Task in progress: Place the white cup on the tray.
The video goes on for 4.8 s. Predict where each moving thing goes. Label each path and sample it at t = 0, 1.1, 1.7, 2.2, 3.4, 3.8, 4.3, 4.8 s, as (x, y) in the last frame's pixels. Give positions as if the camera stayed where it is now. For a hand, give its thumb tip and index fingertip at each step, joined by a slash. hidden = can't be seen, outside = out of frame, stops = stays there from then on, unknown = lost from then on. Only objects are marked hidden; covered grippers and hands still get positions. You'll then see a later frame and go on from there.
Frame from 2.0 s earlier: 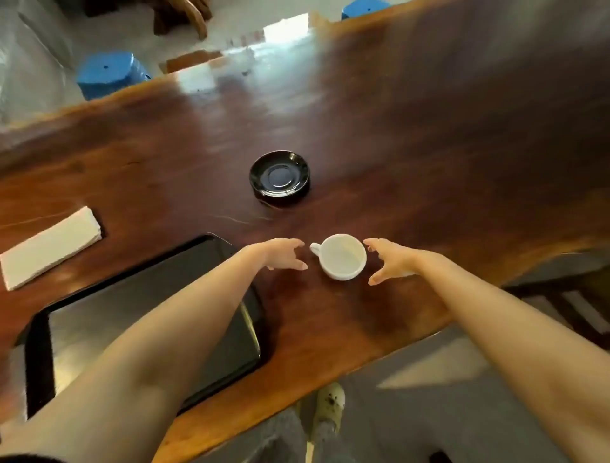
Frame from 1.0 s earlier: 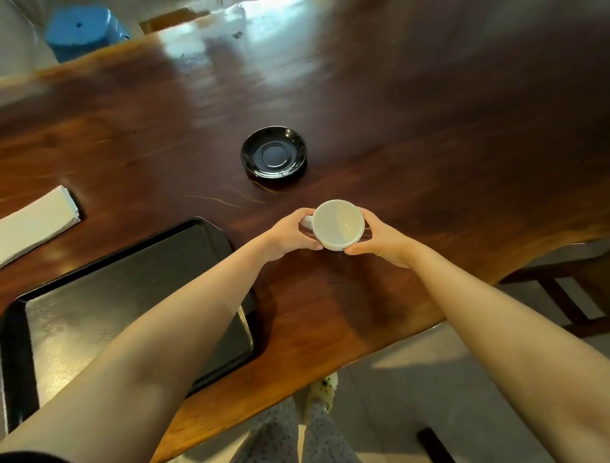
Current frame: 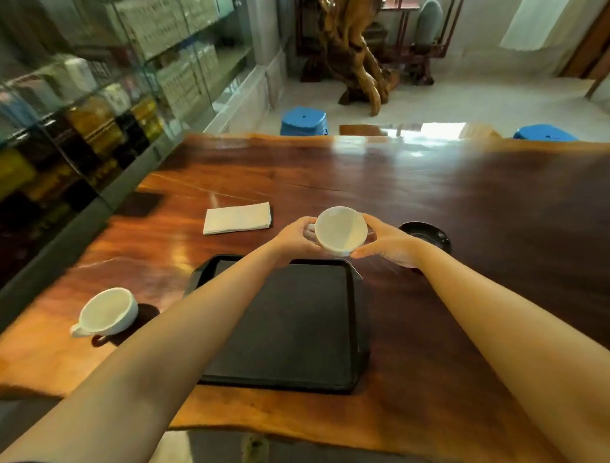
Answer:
small white cup: (340, 231) (239, 269) (239, 272) (233, 268) stops
large white cup: (108, 312) (108, 312) (108, 312) (108, 312) (108, 312) (114, 311) (112, 305) (137, 273)
left hand: (339, 252)/(324, 223) (232, 289)/(225, 269) (235, 291)/(223, 274) (209, 285)/(197, 267) (44, 319)/(52, 308) (72, 341)/(91, 307) (92, 327)/(104, 296) (121, 294)/(132, 263)
right hand: (350, 257)/(345, 219) (246, 288)/(242, 257) (251, 288)/(246, 262) (257, 267)/(257, 248) (130, 301)/(128, 283) (119, 328)/(117, 295) (116, 326)/(126, 294) (141, 299)/(153, 263)

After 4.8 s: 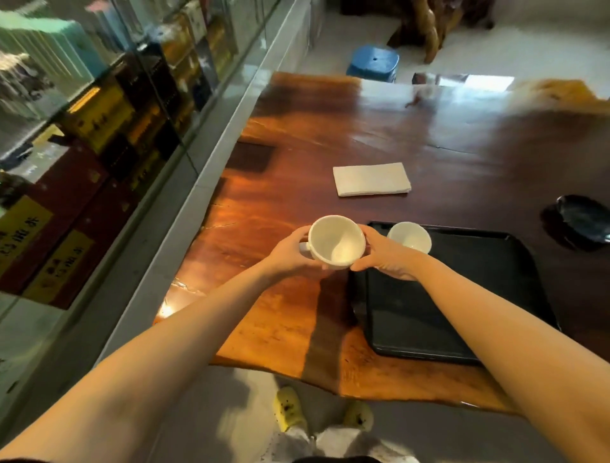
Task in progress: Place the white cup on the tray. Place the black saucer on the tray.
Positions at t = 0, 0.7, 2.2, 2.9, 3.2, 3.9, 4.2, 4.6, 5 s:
large white cup: (336, 242) (519, 237) (503, 250) stops
black saucer: (584, 219) (584, 219) (584, 219) (584, 219) (584, 219) (584, 219) (578, 224) (579, 223) (600, 213)
left hand: (332, 265)/(321, 228) (512, 265)/(486, 224) (480, 255)/(465, 243) (588, 192)/(568, 191) outside/(592, 186) (593, 192)/(562, 197) (566, 204)/(546, 203) (556, 214)/(553, 209) (571, 205)/(562, 199)
right hand: (348, 271)/(343, 230) (536, 267)/(527, 223) (537, 266)/(528, 240) outside outside outside (600, 210)/(589, 209) (606, 221)/(587, 211) outside

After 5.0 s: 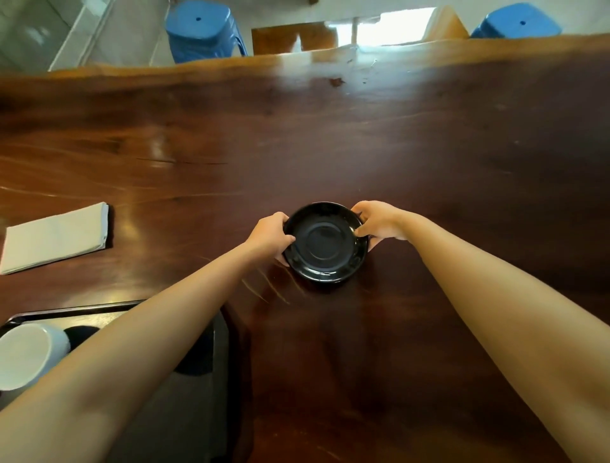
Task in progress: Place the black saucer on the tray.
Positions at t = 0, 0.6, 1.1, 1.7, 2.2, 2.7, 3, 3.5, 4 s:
black saucer: (325, 242) (262, 203) (58, 269) (25, 399) (82, 419) (86, 414) (90, 407) stops
left hand: (291, 235)/(288, 225) (211, 204)/(206, 184) outside outside outside/(11, 424) outside/(5, 420) outside outside outside
right hand: (357, 235)/(346, 220) (308, 193)/(292, 178) (84, 265)/(73, 238) (16, 413)/(23, 383) (83, 427)/(81, 406) (82, 432)/(88, 396) (65, 429)/(80, 391) outside outside

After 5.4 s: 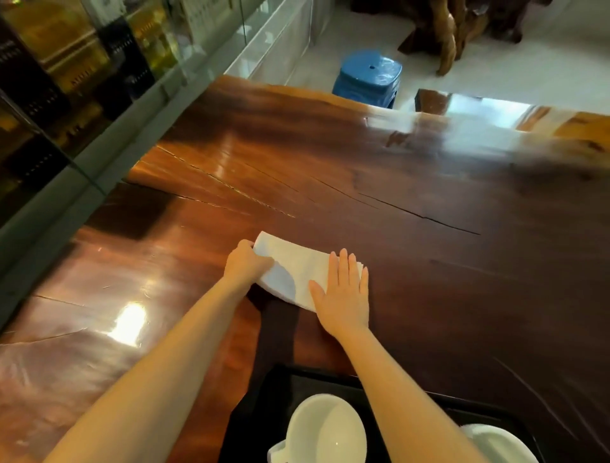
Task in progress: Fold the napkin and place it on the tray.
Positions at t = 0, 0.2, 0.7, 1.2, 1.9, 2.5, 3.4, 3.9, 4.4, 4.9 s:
white napkin: (303, 271) (300, 269) (312, 293) (317, 291) (321, 287) (317, 291) (319, 295) (319, 300) (328, 280) (334, 281)
left hand: (271, 260)/(257, 251) (271, 258)/(277, 251) (293, 256)/(303, 242) (330, 320)/(333, 286) (318, 313)/(322, 278) (304, 299)/(313, 271) (296, 286)/(291, 256) (334, 284)/(319, 275) (331, 273)/(331, 258) (316, 249)/(319, 254)
right hand: (314, 277)/(335, 249) (306, 283)/(338, 261) (328, 244)/(320, 269) (341, 282)/(339, 282) (342, 294)/(344, 291) (323, 282)/(325, 254) (328, 318)/(341, 267) (332, 320)/(340, 272) (352, 250)/(356, 261) (366, 244)/(361, 258)

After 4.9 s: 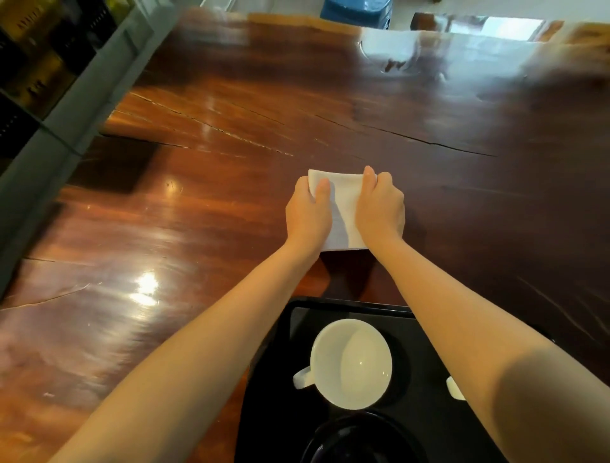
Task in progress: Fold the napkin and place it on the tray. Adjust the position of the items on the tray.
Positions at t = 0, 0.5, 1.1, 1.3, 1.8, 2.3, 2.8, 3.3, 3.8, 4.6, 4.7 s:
large white cup: (457, 388) (457, 388) (457, 388) (457, 388) (457, 388) (457, 388) (457, 388) (457, 388) (503, 372) stops
white napkin: (342, 211) (426, 225) outside outside outside outside outside outside outside outside outside
left hand: (320, 178)/(324, 185) (403, 172)/(391, 190) (608, 396)/(576, 411) outside outside outside outside (467, 423)/(457, 345) (462, 373)/(465, 333) outside outside
right hand: (373, 169)/(369, 187) (483, 171)/(465, 190) outside outside outside outside/(542, 440) outside/(539, 433) (524, 428)/(546, 346) (489, 422)/(544, 365) outside/(515, 455) outside/(514, 458)

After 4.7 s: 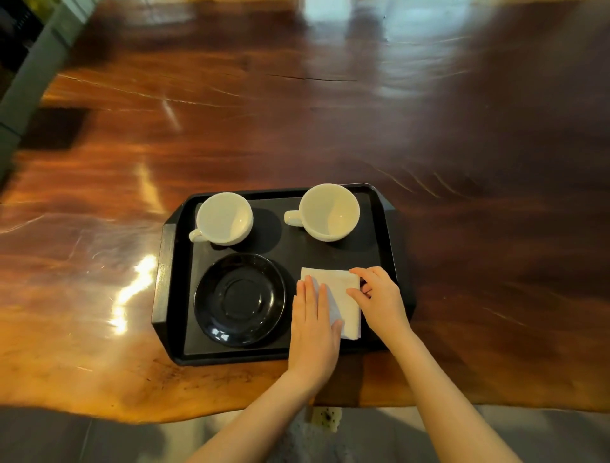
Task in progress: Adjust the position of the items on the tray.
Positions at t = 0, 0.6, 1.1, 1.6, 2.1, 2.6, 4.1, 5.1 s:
small white cup: (225, 219) (225, 219) (225, 219) (225, 219) (225, 219) (225, 219) (240, 215) (240, 214)
white napkin: (334, 302) (335, 297) (336, 292) (337, 287) stops
left hand: (339, 313)/(318, 277) (344, 308)/(321, 274) (346, 302)/(323, 270) (347, 297)/(325, 267) (204, 311)/(198, 286) (206, 307)/(209, 278) (209, 219)/(225, 198) (204, 286)/(209, 262)
right hand: (351, 286)/(349, 269) (350, 271)/(345, 262) (352, 259)/(352, 252) (352, 257)/(355, 242) (288, 290)/(289, 276) (288, 294)/(293, 282) (239, 240)/(258, 205) (289, 283)/(295, 269)

